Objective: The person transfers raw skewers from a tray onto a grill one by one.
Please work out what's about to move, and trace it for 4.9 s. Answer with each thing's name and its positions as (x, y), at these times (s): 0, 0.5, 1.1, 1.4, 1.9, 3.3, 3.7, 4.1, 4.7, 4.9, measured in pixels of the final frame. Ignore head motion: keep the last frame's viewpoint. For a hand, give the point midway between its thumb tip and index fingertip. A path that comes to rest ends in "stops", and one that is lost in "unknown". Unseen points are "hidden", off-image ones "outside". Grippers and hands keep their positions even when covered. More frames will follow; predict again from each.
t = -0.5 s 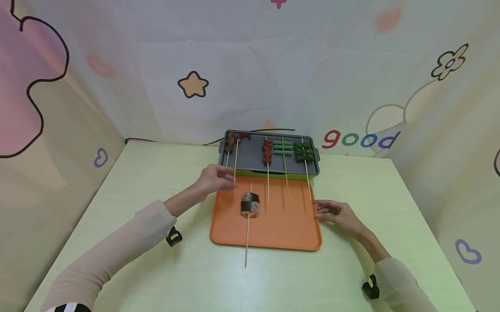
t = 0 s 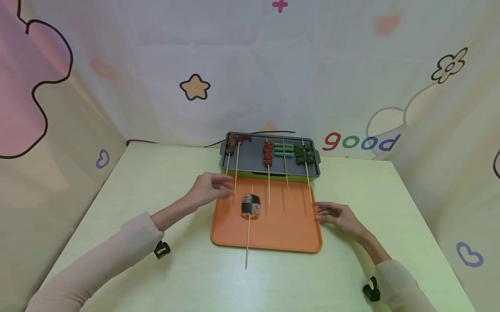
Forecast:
seaweed-wrapped fish skewer: (250, 212) (250, 212) (250, 212) (250, 212) (250, 212) (249, 212) (250, 210) (249, 205) (248, 180) (250, 172)
left hand: (236, 185) (237, 228) (243, 243) (246, 244) (250, 244) (249, 245) (248, 246) (247, 245) (249, 216) (250, 206)

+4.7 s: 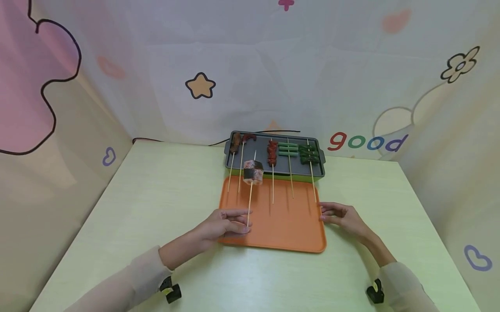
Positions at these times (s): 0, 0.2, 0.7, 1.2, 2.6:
seaweed-wrapped fish skewer: (252, 179) (254, 172) (255, 157) stops
left hand: (253, 215) (254, 205) (257, 183) (258, 179) (247, 193)

